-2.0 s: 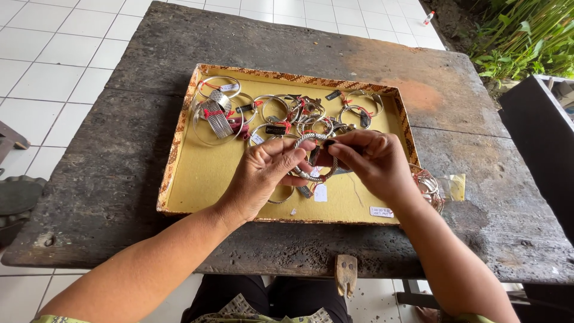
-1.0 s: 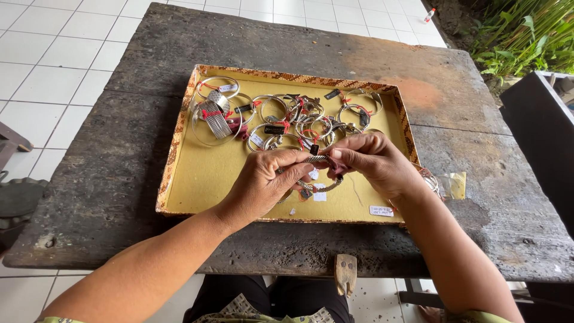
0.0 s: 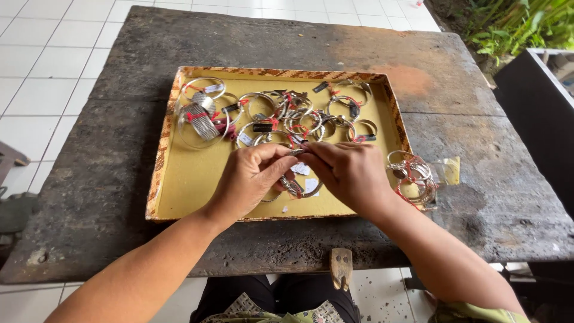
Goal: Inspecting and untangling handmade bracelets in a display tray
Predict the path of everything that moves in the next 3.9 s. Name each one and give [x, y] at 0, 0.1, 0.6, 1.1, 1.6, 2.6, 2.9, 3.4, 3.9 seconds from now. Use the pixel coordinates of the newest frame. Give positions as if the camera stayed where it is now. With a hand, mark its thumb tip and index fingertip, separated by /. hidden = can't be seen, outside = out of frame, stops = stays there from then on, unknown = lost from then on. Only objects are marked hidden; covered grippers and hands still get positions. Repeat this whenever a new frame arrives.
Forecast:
twisted silver cuff bracelet: [300, 174] [311, 172] [343, 153] outside [465, 196] [426, 205] [422, 206] [418, 197] [418, 197]
maroon polishing cloth: [303, 150] [306, 144] [448, 63] [529, 68] [519, 67] [365, 120] [349, 138] [356, 141] [349, 146]
left hand: [297, 156]/[302, 157] [297, 159]/[300, 158] [301, 142]/[303, 133] [485, 139]/[490, 131] [423, 169]/[420, 165] [406, 190]/[402, 182] [408, 200]/[405, 186] [359, 162]/[361, 162] [306, 138]/[306, 135]
right hand: [305, 154]/[306, 150] [306, 151]/[312, 146] [443, 65]/[433, 75] [568, 46]/[525, 73] [548, 49]/[512, 70] [367, 126]/[365, 123] [347, 147]/[342, 141] [341, 150]/[343, 146] [348, 158]/[340, 144]

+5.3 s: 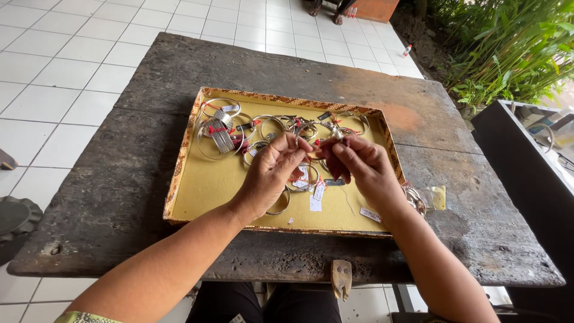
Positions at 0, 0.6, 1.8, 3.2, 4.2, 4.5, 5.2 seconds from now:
maroon polishing cloth: [335, 161] [338, 163] [331, 154] [331, 177] [314, 170] [319, 160] [324, 167]
smooth silver bangle with ornate ends: [316, 144] [313, 158] [316, 164] [318, 172] [311, 173] stops
left hand: [306, 150]/[311, 151] [311, 153]/[315, 152] [315, 159]/[315, 160] [311, 162]/[312, 165] [316, 166]/[315, 163] [310, 157]/[312, 158] [308, 156]/[310, 166]
right hand: [335, 147]/[322, 150] [333, 158]/[329, 151] [325, 160]/[326, 146] [323, 157]/[323, 180] [319, 170]/[317, 163] [319, 163]/[310, 174] [315, 164]/[308, 167]

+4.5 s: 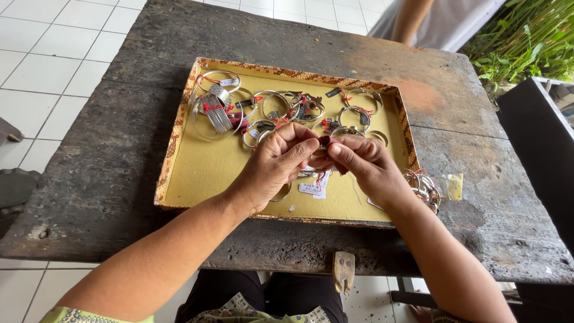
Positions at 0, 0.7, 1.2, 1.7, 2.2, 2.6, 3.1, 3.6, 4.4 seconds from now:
smooth silver bangle with ornate ends: [316, 157] [314, 159] [317, 151] [325, 151] [323, 158] [330, 154] [324, 151] [326, 152] [321, 156]
left hand: [316, 141]/[317, 142] [313, 140]/[315, 150] [317, 144]/[324, 157] [320, 155]/[322, 168] [320, 152]/[322, 172] [324, 159]/[324, 172] [318, 153]/[325, 172] [321, 159]/[325, 170] [315, 150]/[323, 168]
right hand: [326, 149]/[315, 161] [320, 149]/[313, 151] [337, 145]/[315, 117] [334, 140]/[326, 131] [329, 147]/[318, 136] [319, 142]/[313, 142] [329, 140]/[327, 131] [320, 142]/[315, 152] [325, 142]/[314, 131]

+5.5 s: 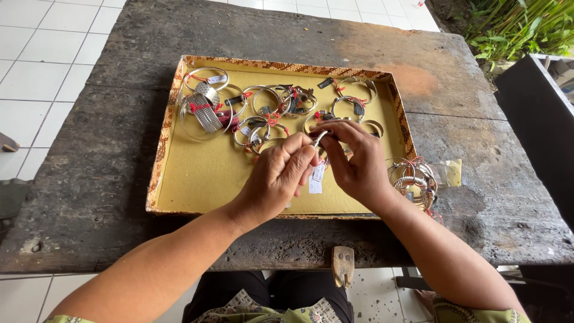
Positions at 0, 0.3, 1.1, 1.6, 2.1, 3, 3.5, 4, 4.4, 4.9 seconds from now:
maroon polishing cloth: [321, 135] [317, 145] [319, 144] [322, 141] [325, 139] [318, 145] [334, 128] [341, 129] [330, 145] [341, 164]
smooth silver bangle with ornate ends: [319, 144] [318, 154] [326, 153] [317, 156] [322, 149] [318, 163] [320, 140] [311, 140] [319, 149] [321, 159]
left hand: [309, 149]/[315, 166] [314, 155]/[318, 170] [324, 165]/[321, 178] [314, 153]/[320, 169] [313, 153]/[320, 172] [309, 150]/[319, 168] [307, 141]/[319, 152] [297, 132]/[309, 143] [305, 144]/[314, 155] [306, 148]/[317, 161]
right hand: [323, 136]/[314, 131] [322, 136]/[308, 134] [320, 144]/[307, 138] [320, 141]/[305, 134] [324, 141]/[314, 127] [322, 144]/[317, 139] [335, 128]/[328, 133] [345, 122]/[331, 111] [331, 137]/[324, 141] [332, 142]/[321, 164]

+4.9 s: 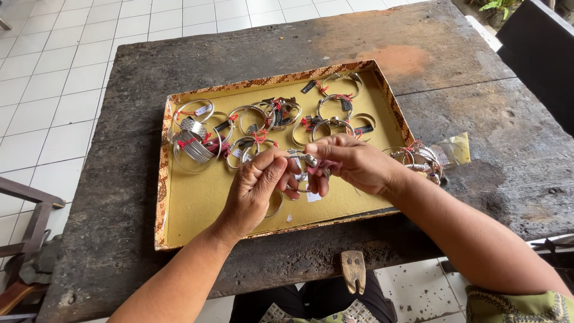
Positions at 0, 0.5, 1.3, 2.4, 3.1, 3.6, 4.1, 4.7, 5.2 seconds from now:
maroon polishing cloth: [323, 169] [293, 157] [299, 155] [297, 161] [301, 152] [309, 130] [307, 162] [330, 128] [300, 165]
smooth silver bangle with ornate ends: [301, 169] [294, 171] [300, 172] [295, 168] [305, 167] [264, 136] [266, 132] [282, 150] [290, 173]
left hand: [283, 161]/[299, 171] [284, 158]/[293, 171] [287, 165]/[298, 179] [291, 166]/[297, 180] [300, 177]/[306, 195] [255, 144]/[271, 154] [242, 138]/[261, 148] [264, 147]/[281, 156] [283, 163]/[298, 178]
right hand: [309, 149]/[304, 172] [295, 163]/[291, 151] [299, 152]/[297, 147] [293, 151]/[284, 145] [299, 144]/[290, 140] [311, 122]/[301, 123] [299, 166]/[292, 162] [323, 131]/[324, 118] [298, 165]/[297, 156]

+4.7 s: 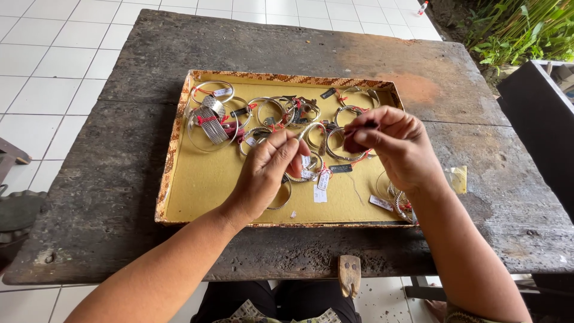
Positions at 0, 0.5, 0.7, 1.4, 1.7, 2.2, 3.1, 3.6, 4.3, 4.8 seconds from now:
maroon polishing cloth: [361, 135] [327, 165] [326, 161] [339, 157] [343, 135] [329, 150] [334, 155] [322, 148] [304, 150] [316, 148]
smooth silver bangle with ornate ends: [311, 147] [315, 171] [316, 170] [328, 160] [314, 159] [322, 163] [311, 158] [299, 145] [301, 161] [316, 161]
left hand: [295, 140]/[308, 152] [310, 160]/[320, 177] [311, 159]/[319, 176] [319, 166]/[321, 183] [305, 153]/[313, 166] [317, 163]/[322, 180] [321, 154]/[320, 157] [305, 144]/[304, 147] [307, 151]/[311, 170] [315, 162]/[317, 172]
right hand: [353, 137]/[356, 125] [324, 164]/[327, 155] [331, 154]/[317, 138] [329, 155]/[318, 150] [343, 139]/[329, 123] [325, 147]/[319, 141] [327, 148]/[323, 141] [323, 156]/[327, 150] [322, 151]/[309, 143] [320, 146]/[315, 143]

